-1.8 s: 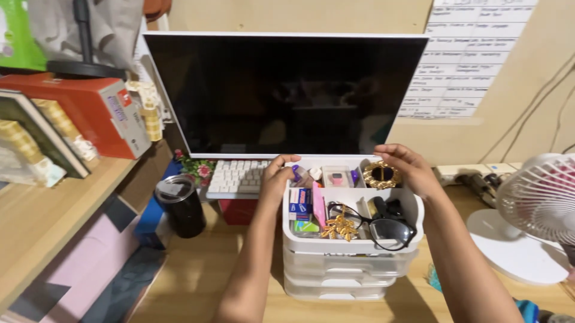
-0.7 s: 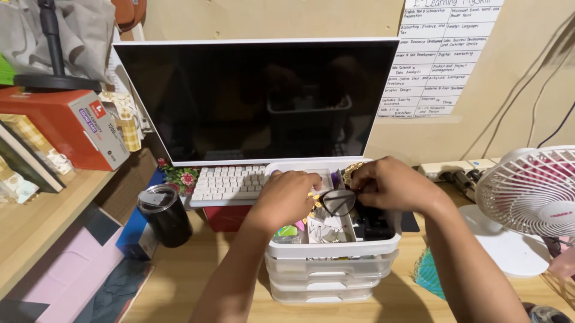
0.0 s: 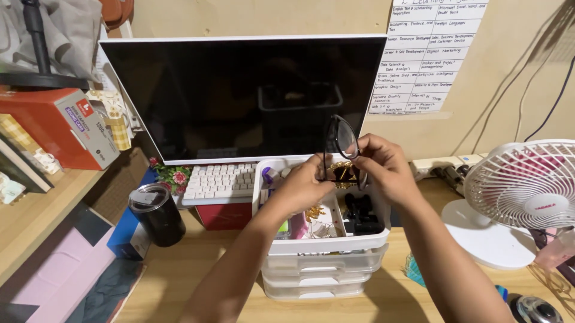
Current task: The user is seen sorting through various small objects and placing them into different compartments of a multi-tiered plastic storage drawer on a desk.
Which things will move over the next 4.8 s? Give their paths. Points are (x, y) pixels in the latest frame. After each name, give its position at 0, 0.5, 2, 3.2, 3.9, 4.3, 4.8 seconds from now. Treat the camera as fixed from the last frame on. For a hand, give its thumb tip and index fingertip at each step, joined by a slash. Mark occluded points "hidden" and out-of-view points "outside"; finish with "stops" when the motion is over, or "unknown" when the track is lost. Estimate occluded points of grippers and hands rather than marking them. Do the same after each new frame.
black-framed eyeglasses: (342, 148) (353, 149) (426, 177) (412, 228) (412, 251) stops
round gold buckle: (343, 174) (343, 174) (343, 174) (343, 174) (343, 174) (338, 176) (337, 186)
left hand: (332, 183)/(327, 158) (323, 186)/(322, 173) (461, 216)/(419, 173) (418, 235)/(402, 218) (399, 210)/(404, 172) (302, 176)/(310, 161) (308, 192)/(309, 165)
right hand: (356, 159)/(351, 153) (363, 155)/(355, 146) (439, 194)/(432, 193) (412, 236)/(420, 235) (393, 186)/(387, 171) (332, 171)/(330, 162) (326, 179)/(321, 174)

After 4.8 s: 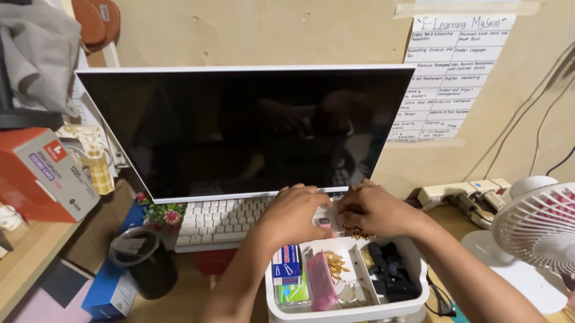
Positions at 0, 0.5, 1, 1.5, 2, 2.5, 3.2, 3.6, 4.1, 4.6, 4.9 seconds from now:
round gold buckle: (358, 226) (356, 226) (367, 237) (395, 221) (434, 255) (420, 237) (425, 246) stops
dark blue oval gadget: hidden hidden hidden hidden (349, 213) (349, 213) (357, 211) (361, 210) (371, 184) (407, 216) hidden
left hand: (330, 238)/(327, 205) (335, 245)/(334, 205) (336, 251)/(333, 208) (403, 251)/(390, 219) outside/(457, 304) (442, 291)/(426, 258) (412, 251)/(413, 222) (365, 227)/(367, 206) (388, 192)/(378, 173) (434, 206)/(439, 190) (429, 216)/(431, 211)
right hand: (347, 221)/(339, 214) (353, 218)/(341, 211) (358, 237)/(351, 228) (392, 217)/(388, 212) (449, 254)/(446, 255) (431, 234)/(429, 229) (412, 203)/(408, 201) (378, 226)/(380, 212) (392, 184)/(388, 176) (416, 219)/(414, 209) (382, 240)/(374, 224)

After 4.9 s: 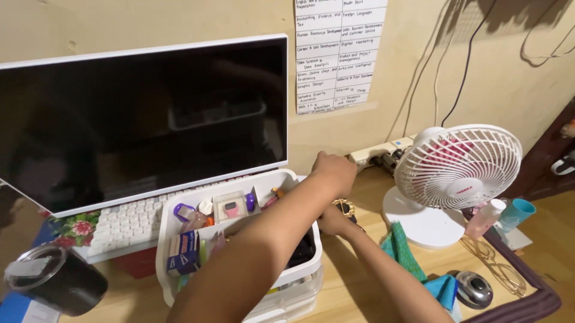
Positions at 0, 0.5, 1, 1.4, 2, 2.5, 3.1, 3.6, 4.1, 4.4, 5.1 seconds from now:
bunch of small black clip microphones: (304, 249) (304, 249) (304, 249) (299, 241) (293, 202) (285, 195) (317, 174) (302, 199) (325, 182) (309, 181) (323, 177)
left hand: (338, 186)/(342, 180) (312, 170)/(312, 160) (270, 242)/(270, 230) (263, 243)/(272, 229) (268, 216)/(264, 206) (284, 212)/(268, 198) (284, 252)/(274, 242) (291, 210)/(272, 208) (290, 239)/(300, 232) (281, 190)/(271, 186) (278, 228)/(278, 219)
right hand: (311, 214)/(302, 200) (313, 177)/(314, 171) (300, 233)/(291, 231) (305, 235)/(292, 238) (297, 224)/(295, 214) (283, 219)/(280, 200) (310, 196)/(304, 172) (289, 215)/(288, 199) (309, 182)/(304, 184) (289, 191)/(281, 174) (306, 178)/(299, 177)

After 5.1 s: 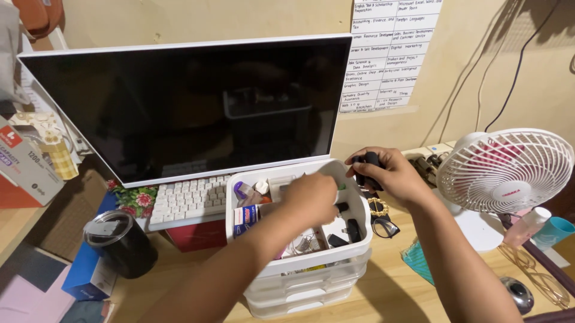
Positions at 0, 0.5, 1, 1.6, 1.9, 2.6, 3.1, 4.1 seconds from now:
bunch of small black clip microphones: (368, 169) (370, 174) (360, 169) (375, 175) (367, 170) (375, 170) (387, 177) (429, 199)
left hand: (326, 211)/(325, 203) (333, 209)/(331, 203) (339, 183)/(337, 182) (337, 227)/(342, 227) (337, 176)/(336, 165) (350, 256)/(333, 246) (353, 269)/(342, 250) (421, 144)/(413, 146)
right hand: (356, 167)/(349, 165) (351, 165)/(354, 171) (339, 170)/(343, 171) (360, 177)/(361, 169) (345, 177)/(344, 163) (365, 160)/(367, 163) (374, 163)/(376, 164) (417, 174)/(406, 162)

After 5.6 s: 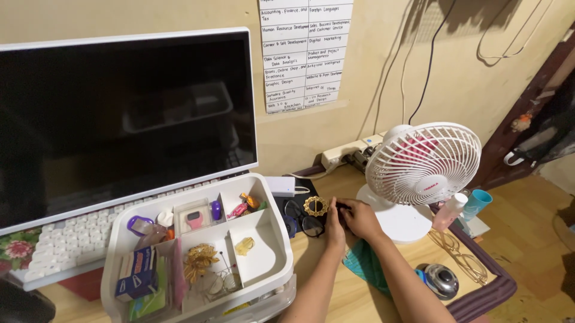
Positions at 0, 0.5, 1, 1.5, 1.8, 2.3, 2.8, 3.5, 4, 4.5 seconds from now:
bunch of small black clip microphones: (342, 211) hidden hidden hidden (310, 243) stops
small yellow trinket: (244, 246) (244, 246) (277, 217) (307, 189) (325, 173) hidden hidden hidden hidden hidden
small purple trinket: (216, 210) (216, 210) (216, 210) (216, 210) (216, 210) (216, 210) (216, 210) (207, 213) (200, 214) (253, 211)
clear case with pink gadget: (194, 218) (194, 218) (194, 218) (194, 218) (194, 218) (194, 218) (194, 218) (188, 215) (180, 207) (169, 202)
left hand: (331, 207)/(333, 196) (341, 195)/(335, 185) (265, 169)/(258, 154) (217, 198)/(221, 191) (302, 193)/(303, 176) (332, 232)/(325, 226) (303, 200)/(298, 178) (174, 234)/(168, 202) (174, 237)/(154, 199) (163, 212)/(149, 190)
right hand: (342, 211)/(338, 200) (339, 205)/(340, 204) (262, 230)/(247, 208) (233, 243)/(229, 224) (308, 183)/(302, 168) (326, 221)/(328, 219) (280, 174)/(280, 164) (197, 203)/(199, 202) (202, 199)/(201, 195) (207, 214)/(209, 203)

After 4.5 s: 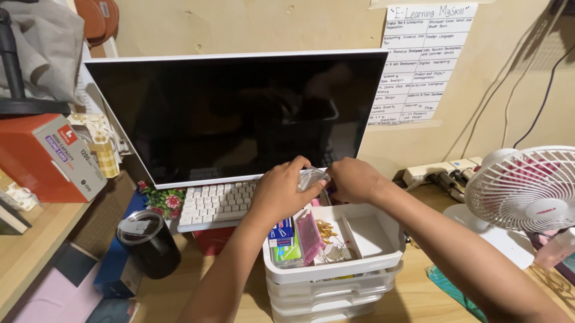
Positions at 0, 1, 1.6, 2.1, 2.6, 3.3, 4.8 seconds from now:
small purple trinket: (365, 203) (408, 215) (415, 227) (415, 227) (415, 227) (415, 227) hidden
clear case with pink gadget: (311, 180) (316, 195) (316, 195) (316, 194) (327, 171) (376, 169) (428, 244)
left hand: (324, 184)/(308, 167) (430, 204)/(419, 188) (373, 160)/(370, 134) (315, 174)/(311, 148) (325, 176)/(322, 149) (375, 192)/(387, 137) (500, 235)/(512, 195)
right hand: (337, 195)/(337, 188) (404, 221)/(407, 217) (375, 164)/(377, 161) (318, 207)/(329, 195) (333, 177)/(336, 159) (379, 191)/(379, 154) (445, 223)/(441, 211)

